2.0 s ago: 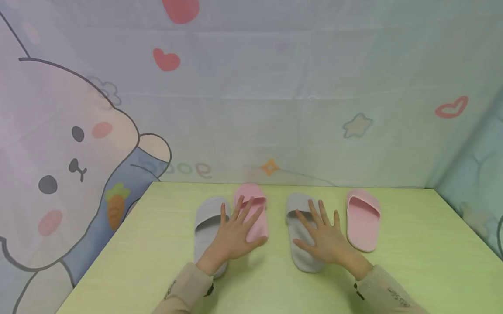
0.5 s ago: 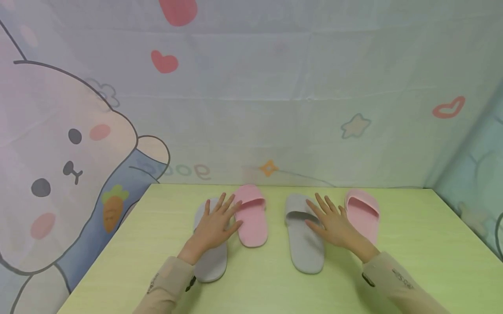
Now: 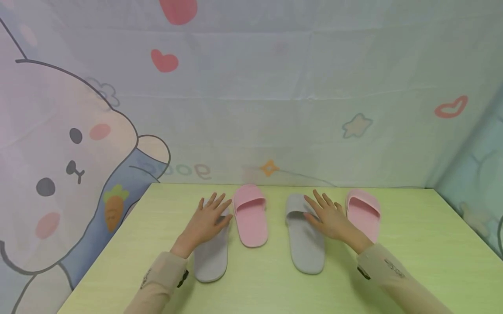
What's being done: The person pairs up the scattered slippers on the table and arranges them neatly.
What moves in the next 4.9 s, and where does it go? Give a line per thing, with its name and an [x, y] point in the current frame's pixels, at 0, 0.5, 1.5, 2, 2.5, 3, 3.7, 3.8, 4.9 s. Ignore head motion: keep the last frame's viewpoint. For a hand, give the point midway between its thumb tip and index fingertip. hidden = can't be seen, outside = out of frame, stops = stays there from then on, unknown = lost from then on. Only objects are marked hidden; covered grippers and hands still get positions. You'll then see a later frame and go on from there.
gray slipper: [211, 239] [211, 239] [212, 239] [211, 239] [208, 241] [205, 243] [201, 246] [201, 247] [189, 256]
gray slipper: [305, 233] [305, 233] [305, 233] [305, 232] [306, 234] [305, 236] [298, 238] [294, 239] [249, 253]
left hand: [232, 205] [226, 206] [225, 210] [225, 211] [221, 212] [219, 213] [217, 216] [217, 217] [208, 224]
right hand: [300, 203] [300, 202] [296, 205] [295, 204] [296, 204] [296, 207] [291, 206] [287, 207] [242, 221]

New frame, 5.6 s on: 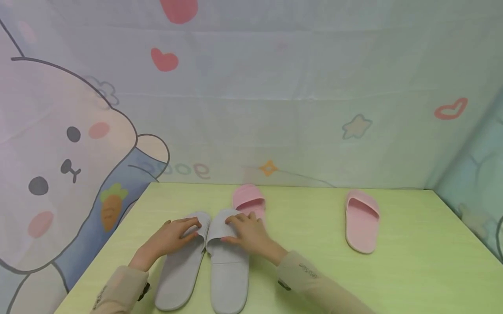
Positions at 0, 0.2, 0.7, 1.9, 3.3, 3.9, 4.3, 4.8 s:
gray slipper: [183, 259] [183, 259] [178, 256] [172, 252] [183, 247] stops
gray slipper: [229, 260] [226, 260] [222, 260] [213, 256] [224, 245] stops
left hand: [201, 227] [199, 226] [195, 224] [191, 220] [200, 215] [207, 211] [224, 209] [240, 204]
right hand: [224, 227] [222, 226] [218, 227] [218, 228] [225, 226] [239, 227] [258, 226] [279, 220]

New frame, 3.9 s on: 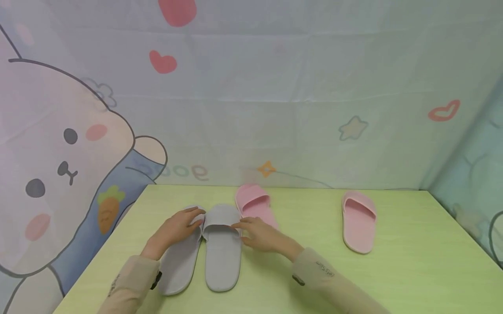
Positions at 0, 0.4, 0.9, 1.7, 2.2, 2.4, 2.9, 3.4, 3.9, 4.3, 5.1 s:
pink slipper: [257, 213] [257, 213] [257, 213] [257, 213] [257, 213] [257, 213] [258, 213] [264, 214] [272, 219] [271, 224] [271, 232]
pink slipper: [359, 222] [359, 222] [359, 222] [359, 222] [359, 222] [359, 223] [359, 222] [358, 223] [356, 223] [349, 225] [333, 228]
left hand: [206, 213] [222, 210] [238, 206] [253, 197] [257, 194] [257, 195] [258, 200] [265, 203] [271, 208] [272, 213] [269, 219]
right hand: [237, 228] [257, 227] [277, 221] [312, 205] [332, 198] [337, 198] [340, 201] [341, 201] [339, 202] [330, 205] [320, 200]

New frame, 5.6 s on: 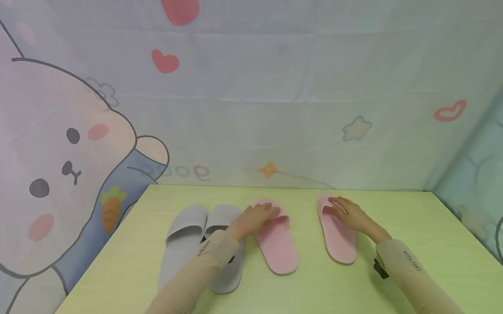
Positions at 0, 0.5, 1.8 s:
pink slipper: [275, 235] [274, 238] [264, 248]
pink slipper: [337, 230] [336, 231] [312, 245]
right hand: [325, 200] [324, 202] [301, 215]

